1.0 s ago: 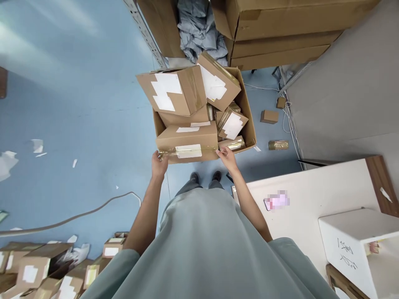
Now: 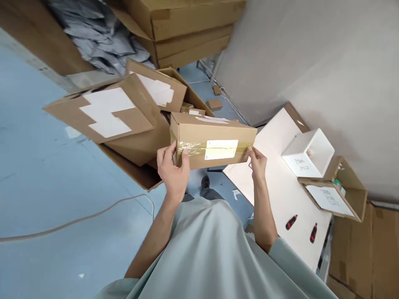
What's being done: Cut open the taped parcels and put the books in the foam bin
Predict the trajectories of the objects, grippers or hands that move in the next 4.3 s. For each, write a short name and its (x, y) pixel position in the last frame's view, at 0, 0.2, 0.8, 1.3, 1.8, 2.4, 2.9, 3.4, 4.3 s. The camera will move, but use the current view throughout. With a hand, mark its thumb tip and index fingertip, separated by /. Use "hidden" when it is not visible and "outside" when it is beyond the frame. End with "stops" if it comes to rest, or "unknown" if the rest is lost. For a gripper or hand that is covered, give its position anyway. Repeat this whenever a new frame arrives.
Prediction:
taped parcel with white label on the seam: (212, 142) (248, 158) (280, 187) (282, 190) (286, 192) stops
taped parcel with a missing flap: (103, 110) (103, 110) (103, 110) (103, 110) (103, 110) (122, 116) (135, 122) (171, 123) (271, 172)
left hand: (185, 151)/(179, 140) (229, 168)/(225, 157) (296, 217)/(287, 214) (290, 200)/(280, 197) (212, 153)/(207, 149) (48, 114)/(27, 117) (79, 114)/(77, 112) (145, 125)/(140, 120) (290, 201)/(280, 188)
right hand: (250, 147)/(245, 146) (287, 159)/(282, 165) (305, 176)/(305, 178) (292, 168)/(294, 163) (244, 143)/(242, 135) (117, 111)/(111, 92) (158, 128)/(159, 124) (199, 124)/(198, 127) (304, 173)/(300, 169)

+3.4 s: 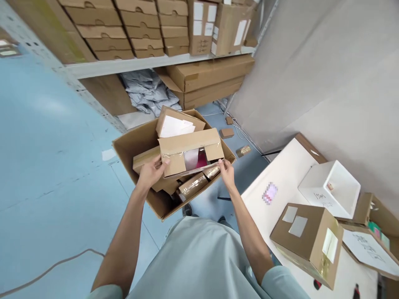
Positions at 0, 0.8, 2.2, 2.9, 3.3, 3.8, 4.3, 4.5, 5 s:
taped parcel with a missing flap: (191, 153) (287, 206) (303, 224) stops
plain parcel with yellowish tape: (152, 166) (152, 166) (166, 167) (168, 168) (168, 168) (190, 151) (352, 207) (396, 259) outside
left hand: (173, 160)/(169, 154) (317, 249)/(302, 228) (150, 172)/(141, 168) (149, 169)/(146, 169) (157, 172)/(146, 172) (198, 177)/(184, 159) (379, 205)/(374, 187) outside outside
right hand: (218, 159)/(216, 160) (330, 211)/(324, 206) (183, 158)/(183, 150) (182, 150)/(186, 145) (191, 147)/(192, 150) (244, 142)/(239, 143) outside outside outside

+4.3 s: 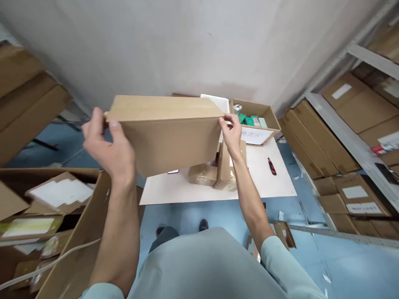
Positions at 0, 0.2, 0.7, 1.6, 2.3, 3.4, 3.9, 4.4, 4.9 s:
taped parcel with white label on the seam: (229, 169) (229, 169) (229, 169) (229, 169) (236, 158) (242, 148) stops
taped parcel with a missing flap: (203, 174) (203, 174) (203, 174) (203, 174) (203, 174) (206, 159) (206, 160) (199, 172) (200, 172)
plain parcel with yellowish tape: (168, 133) (235, 138) (290, 151) (273, 150) stops
left hand: (116, 124)/(108, 110) (205, 112)/(202, 100) (280, 126)/(281, 119) (259, 147)/(260, 143) (228, 164)/(225, 160) (196, 149)/(195, 143) (197, 146)/(197, 141) (180, 180)/(174, 178) (178, 185)/(178, 184)
right hand: (220, 116)/(219, 114) (278, 129)/(275, 128) (328, 170)/(326, 169) (262, 172)/(262, 165) (244, 168)/(243, 160) (214, 179)/(216, 181) (215, 174)/(213, 183) (225, 167)/(223, 174) (217, 188)/(216, 186)

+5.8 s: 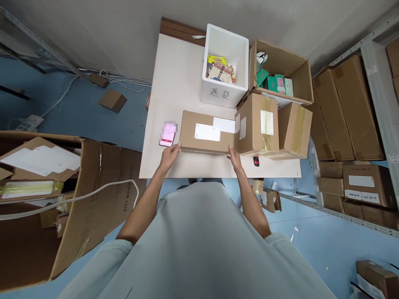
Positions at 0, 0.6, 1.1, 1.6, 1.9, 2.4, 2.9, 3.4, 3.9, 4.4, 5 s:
taped parcel with a missing flap: (208, 134) (204, 148) (205, 150) (205, 144) (206, 143) (207, 147) (208, 146) (204, 142) (202, 144) (210, 144) (182, 140)
left hand: (182, 142)/(183, 145) (187, 169)/(182, 163) (178, 153)/(179, 149) (181, 161)/(181, 155) (183, 159)/(182, 156) (181, 150)/(182, 148) (186, 168)/(184, 165) (178, 147)/(175, 144) (179, 150)/(173, 141) (204, 158)/(205, 148) (150, 148)/(152, 148)
right hand: (230, 144)/(225, 147) (220, 168)/(220, 164) (231, 158)/(231, 152) (229, 161)/(227, 159) (227, 162)/(224, 160) (233, 155)/(230, 152) (227, 165)/(224, 165) (231, 153)/(230, 151) (229, 153)/(229, 151) (240, 156)/(234, 157) (191, 152)/(197, 145)

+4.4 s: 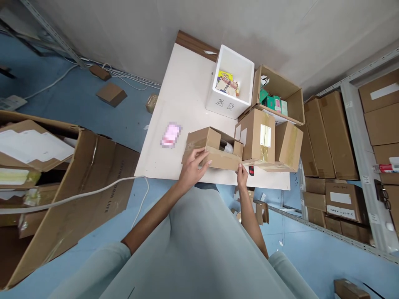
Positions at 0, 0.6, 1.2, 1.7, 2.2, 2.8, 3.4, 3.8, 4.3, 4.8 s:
taped parcel with white label on the seam: (256, 137) (256, 137) (256, 137) (256, 137) (259, 137) (265, 138) stops
taped parcel with a missing flap: (213, 149) (186, 143) (200, 149) (198, 148) (198, 148) (198, 148) (199, 147) (199, 150) (204, 151) (203, 150)
plain parcel with yellowish tape: (288, 147) (288, 147) (288, 147) (288, 147) (291, 145) stops
red and black utility knife: (251, 170) (251, 170) (251, 170) (251, 170) (251, 170) (251, 170) (258, 170) (249, 182) (206, 151) (191, 146)
left hand: (209, 161)/(210, 152) (153, 147)/(155, 147) (174, 149)/(169, 145) (208, 145)/(205, 136) (259, 152)/(247, 143) (266, 154)/(256, 148) (238, 151)/(230, 149) (180, 147)/(179, 139) (179, 149)/(181, 142) (179, 151)/(181, 145)
right hand: (240, 163)/(232, 164) (197, 154)/(202, 149) (222, 156)/(222, 158) (269, 160)/(267, 159) (286, 159)/(289, 162) (297, 165)/(295, 162) (257, 171)/(259, 170) (251, 183)/(249, 185) (205, 153)/(205, 151) (193, 146)/(191, 143)

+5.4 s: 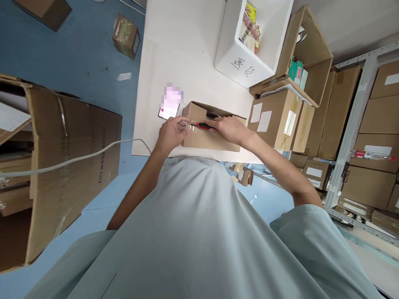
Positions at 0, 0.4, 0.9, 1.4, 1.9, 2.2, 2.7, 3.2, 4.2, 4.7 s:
taped parcel with a missing flap: (213, 128) (210, 127) (198, 125) (202, 126) (196, 126) (195, 126) (194, 128) (194, 127) (200, 128) (200, 128)
red and black utility knife: (203, 126) (226, 131) (251, 137) (242, 144) (235, 142) (235, 148) (235, 146) (234, 142) (238, 144) (229, 143)
left hand: (187, 131)/(190, 122) (188, 129)/(188, 121) (187, 129)/(186, 120) (237, 154)/(240, 135) (228, 151)/(235, 134) (227, 150)/(233, 135) (227, 150)/(232, 134) (229, 151)/(232, 134) (240, 153)/(237, 134) (241, 151)/(234, 133)
right hand: (211, 128)/(205, 124) (233, 133)/(229, 131) (259, 140)/(255, 138) (251, 147)/(246, 139) (249, 147)/(243, 139) (249, 152)/(242, 144) (249, 150)/(243, 141) (249, 148)/(242, 139) (253, 149)/(246, 140) (242, 151)/(237, 140)

